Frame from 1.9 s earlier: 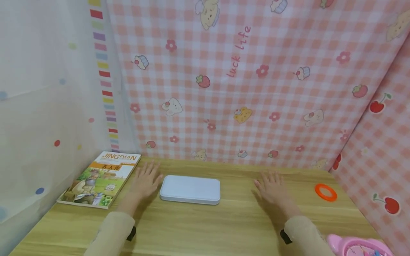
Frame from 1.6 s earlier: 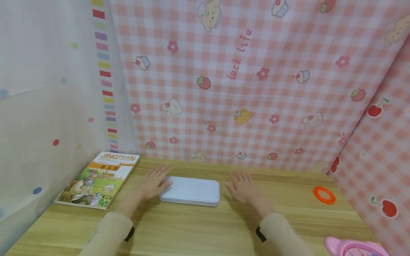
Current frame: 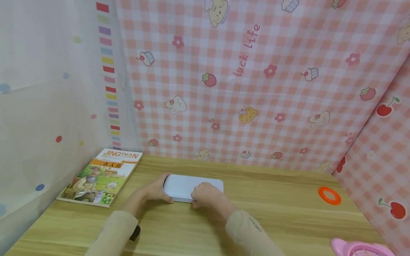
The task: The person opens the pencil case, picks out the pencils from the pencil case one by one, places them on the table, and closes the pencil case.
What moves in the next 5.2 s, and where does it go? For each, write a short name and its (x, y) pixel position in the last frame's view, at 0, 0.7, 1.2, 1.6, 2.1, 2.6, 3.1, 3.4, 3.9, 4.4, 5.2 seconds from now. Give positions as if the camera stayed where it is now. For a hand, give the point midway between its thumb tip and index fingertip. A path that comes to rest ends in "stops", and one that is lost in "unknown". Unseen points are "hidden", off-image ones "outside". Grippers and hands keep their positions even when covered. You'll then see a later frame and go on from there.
right hand: (197, 199) (199, 195) (214, 186) (214, 183) (217, 170) (218, 170) (218, 172) (217, 170) (205, 185) (205, 185) (213, 176)

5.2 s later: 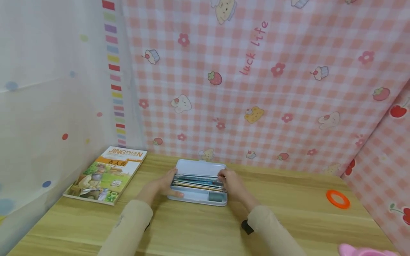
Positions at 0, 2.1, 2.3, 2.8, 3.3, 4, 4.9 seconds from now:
green pencil: (199, 177) hidden (255, 181) stops
green pencil: hidden (200, 180) (200, 180) (200, 180) (200, 180) (199, 179) (221, 173)

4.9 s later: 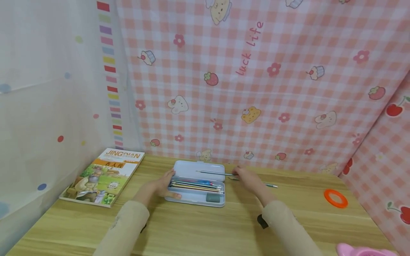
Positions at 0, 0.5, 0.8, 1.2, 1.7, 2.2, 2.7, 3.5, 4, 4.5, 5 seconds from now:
green pencil: (219, 174) (241, 176) (250, 179) (252, 183) stops
green pencil: (197, 184) (197, 184) (197, 184) (197, 184) (197, 184) (197, 184) (197, 184) (197, 184) (196, 185) (195, 179) (215, 178)
right hand: (231, 173) (251, 176) (260, 179) (264, 184) (262, 183) (261, 183) (261, 182) (232, 180) (209, 184) (211, 182) (230, 179)

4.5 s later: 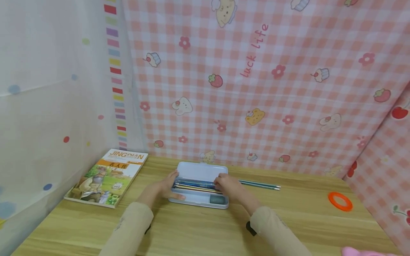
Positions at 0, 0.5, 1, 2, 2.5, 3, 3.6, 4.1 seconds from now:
green pencil: (199, 181) (219, 179) (253, 183) (256, 187) (259, 188) stops
yellow pencil: (199, 188) (199, 188) (199, 188) (199, 188) (199, 188) (199, 188) (198, 188) (216, 184)
right hand: (214, 183) (233, 180) (258, 185) (265, 187) (255, 183) (218, 187) (214, 187) (231, 183)

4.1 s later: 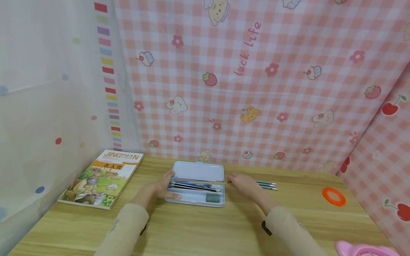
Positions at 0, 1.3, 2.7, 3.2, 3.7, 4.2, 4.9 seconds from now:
yellow pencil: (212, 183) (251, 186) stops
black pencil: (195, 186) (195, 186) (194, 185) (198, 180) (226, 179) (250, 185) (250, 189)
right hand: (227, 181) (264, 187) (210, 186) (215, 181) (241, 181) (262, 185) (263, 188)

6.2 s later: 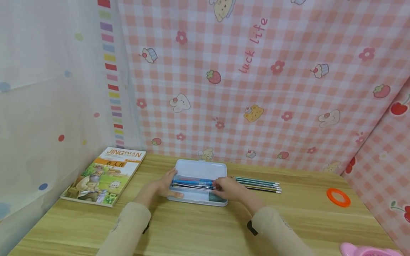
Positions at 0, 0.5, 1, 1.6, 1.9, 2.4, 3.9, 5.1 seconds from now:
red pencil: (197, 186) (196, 188) (210, 183) (240, 184) (251, 187) (257, 191) stops
right hand: (211, 187) (210, 188) (223, 184) (251, 185) (262, 189) (268, 192) (243, 186) (212, 183)

